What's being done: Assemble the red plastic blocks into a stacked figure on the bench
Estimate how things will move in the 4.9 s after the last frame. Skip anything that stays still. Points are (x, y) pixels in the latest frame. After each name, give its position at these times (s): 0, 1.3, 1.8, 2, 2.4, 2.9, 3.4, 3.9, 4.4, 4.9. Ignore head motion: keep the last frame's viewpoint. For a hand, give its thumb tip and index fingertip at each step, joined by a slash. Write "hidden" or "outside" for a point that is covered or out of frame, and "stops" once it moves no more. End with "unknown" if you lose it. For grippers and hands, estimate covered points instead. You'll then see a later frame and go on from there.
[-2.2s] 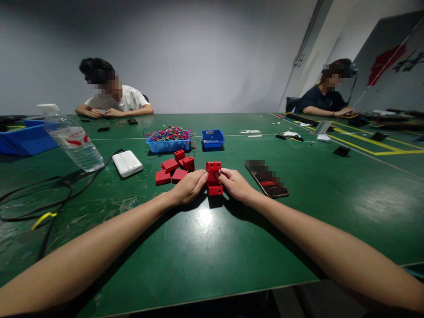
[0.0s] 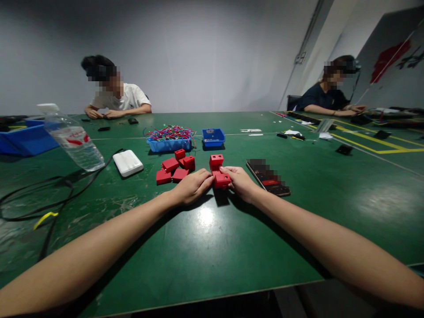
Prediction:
red U-shaped block assembly: (219, 172) (217, 175) (212, 172) (212, 171) (216, 167) (210, 167) (206, 169) (205, 166) (210, 166) (213, 167)
left hand: (213, 180)/(214, 184) (215, 181)/(206, 165) (210, 169)/(200, 175) (208, 169)/(203, 170) (211, 176)/(208, 164) (208, 175)/(203, 162) (207, 173)/(200, 166) (204, 167)/(199, 158) (212, 175)/(205, 161) (215, 184)/(209, 166)
right hand: (216, 167)/(218, 176) (229, 160)/(216, 174) (223, 162)/(217, 165) (223, 162)/(218, 166) (230, 157)/(221, 165) (222, 160)/(215, 171) (216, 165)/(211, 181) (216, 169)/(214, 171) (219, 166)/(220, 169) (218, 169)/(222, 164)

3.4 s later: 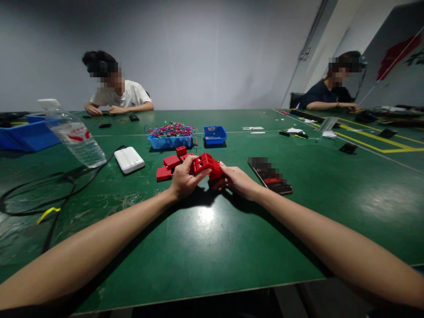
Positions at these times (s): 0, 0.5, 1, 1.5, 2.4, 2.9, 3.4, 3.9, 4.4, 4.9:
red U-shaped block assembly: (207, 166) (206, 163) (211, 163) (214, 164) (212, 174) (212, 170) (209, 173) (215, 173) (219, 162) (206, 170)
left hand: (208, 170)/(201, 163) (205, 163)/(200, 155) (213, 172)/(206, 158) (216, 181)/(210, 163) (212, 182)/(214, 174) (211, 175)/(208, 169) (209, 171)/(209, 166) (215, 178)/(218, 168) (218, 182)/(215, 159) (195, 162)/(200, 152)
right hand: (217, 162)/(212, 178) (217, 166)/(215, 168) (221, 163)/(222, 166) (219, 166)/(223, 161) (210, 184)/(209, 168) (214, 172)/(218, 162) (214, 176)/(215, 155) (218, 169)/(220, 161) (223, 164)/(227, 148) (210, 181)/(209, 173)

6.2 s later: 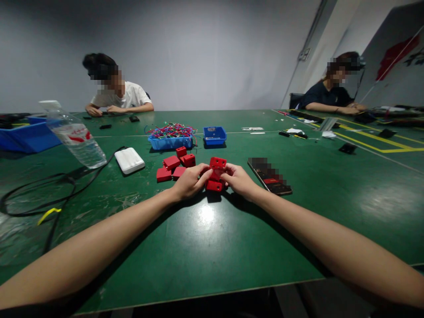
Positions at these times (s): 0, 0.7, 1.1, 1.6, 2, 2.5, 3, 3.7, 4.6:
flat red block with metal pin: (179, 172) (179, 172) (179, 172) (179, 172) (179, 172) (179, 172) (179, 172) (180, 171) (207, 172)
left hand: (211, 172)/(213, 174) (210, 171)/(207, 181) (210, 172)/(206, 181) (210, 171)/(207, 180) (209, 170)/(206, 179) (206, 170)/(204, 178) (206, 174)/(201, 165) (206, 175)/(200, 167) (210, 182)/(213, 169)

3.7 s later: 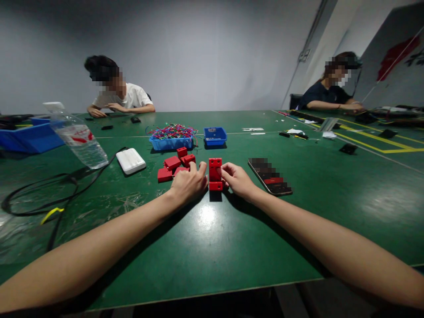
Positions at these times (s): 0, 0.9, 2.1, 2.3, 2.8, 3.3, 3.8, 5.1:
flat red block with metal pin: (181, 170) (207, 172) hidden hidden (227, 165) (227, 163) (226, 166) (228, 162)
left hand: (206, 175)/(201, 167) (211, 182)/(214, 170) (216, 193)/(211, 159) stops
right hand: (216, 169)/(219, 174) (217, 169)/(220, 173) (223, 176)/(211, 171) (221, 180)/(213, 169) (223, 167)/(227, 161) (232, 154)/(228, 161) (230, 154)/(227, 165) (223, 163)/(225, 162)

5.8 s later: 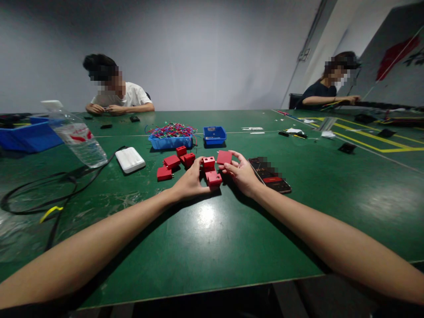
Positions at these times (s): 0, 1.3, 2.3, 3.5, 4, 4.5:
right hand: (223, 164)/(229, 152) (236, 147)/(225, 162) (232, 154)/(225, 160) (223, 163)/(228, 162) (224, 161)/(227, 158) (222, 162)/(228, 156)

